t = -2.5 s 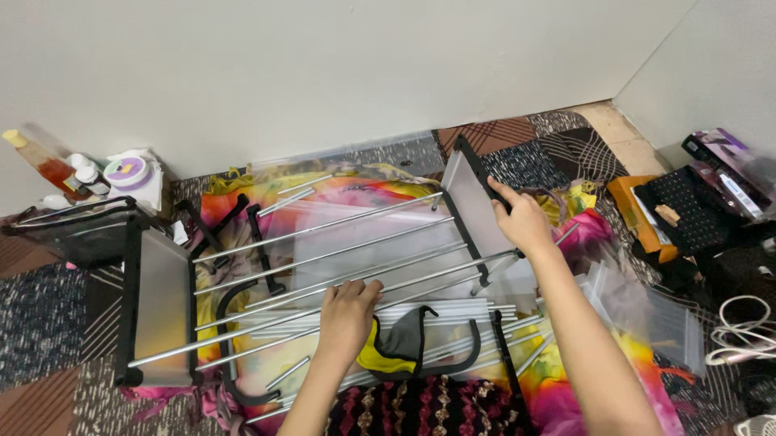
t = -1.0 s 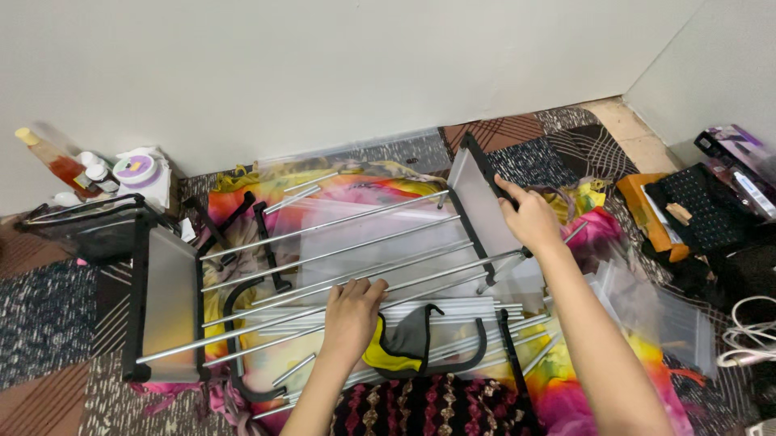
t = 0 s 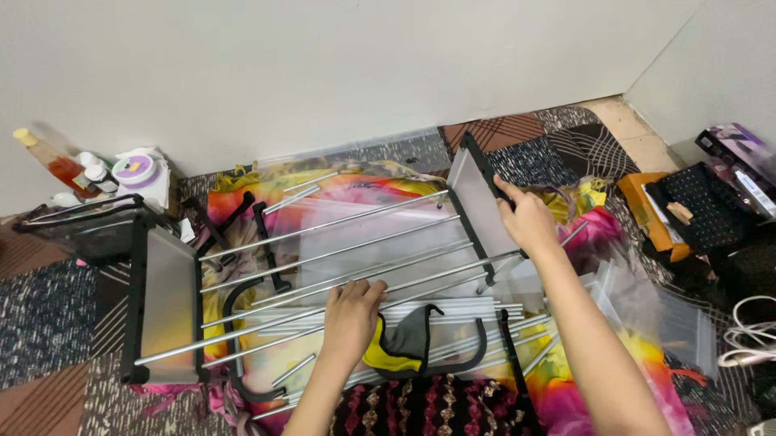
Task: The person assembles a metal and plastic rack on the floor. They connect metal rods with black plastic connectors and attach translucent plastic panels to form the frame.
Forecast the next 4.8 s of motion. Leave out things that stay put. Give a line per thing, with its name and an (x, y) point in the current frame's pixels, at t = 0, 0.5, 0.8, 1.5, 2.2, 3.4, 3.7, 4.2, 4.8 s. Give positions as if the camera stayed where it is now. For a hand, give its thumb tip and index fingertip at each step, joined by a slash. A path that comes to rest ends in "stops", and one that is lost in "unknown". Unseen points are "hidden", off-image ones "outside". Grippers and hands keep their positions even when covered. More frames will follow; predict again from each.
black plastic connector bar: (493, 185) (494, 185) (493, 185) (492, 185) (497, 191) (500, 182) (436, 124) (388, 80) (372, 74)
metal rod rack frame with translucent panels: (319, 279) (319, 278) (318, 279) (318, 279) (318, 281) (327, 282) (310, 279) (309, 298) (318, 299)
left hand: (383, 296)/(382, 290) (382, 297)/(382, 290) (381, 299)/(382, 290) (381, 297)/(382, 292) (383, 301)/(383, 295) (396, 290)/(387, 260) (498, 232)/(507, 177) (403, 156)/(440, 120) (358, 137)/(414, 103)
right hand: (499, 203)/(497, 178) (501, 202)/(497, 178) (501, 203)/(497, 177) (499, 203)/(497, 178) (522, 207)/(506, 187) (509, 257)/(515, 252) (480, 245)/(492, 230) (446, 237)/(460, 217) (436, 222)/(460, 213)

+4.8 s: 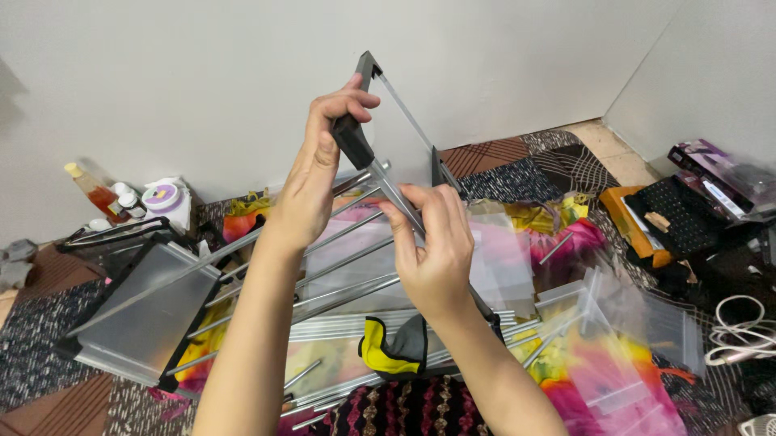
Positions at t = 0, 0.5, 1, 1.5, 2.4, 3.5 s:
black plastic connector bar: (354, 103) (367, 112) (375, 116) (376, 118) (389, 123) (312, 84)
metal rod rack frame with translucent panels: (297, 254) (303, 256) (310, 254) (310, 255) (314, 255) (300, 251)
left hand: (317, 134)/(365, 116) (348, 140)/(384, 121) (368, 142)/(392, 125) (367, 141)/(392, 125) (388, 152)/(405, 125) (217, 88)/(290, 95)
right hand: (387, 202)/(403, 193) (399, 207)/(414, 200) (409, 207)/(424, 202) (418, 207)/(433, 201) (420, 208)/(432, 205) (353, 201)/(368, 192)

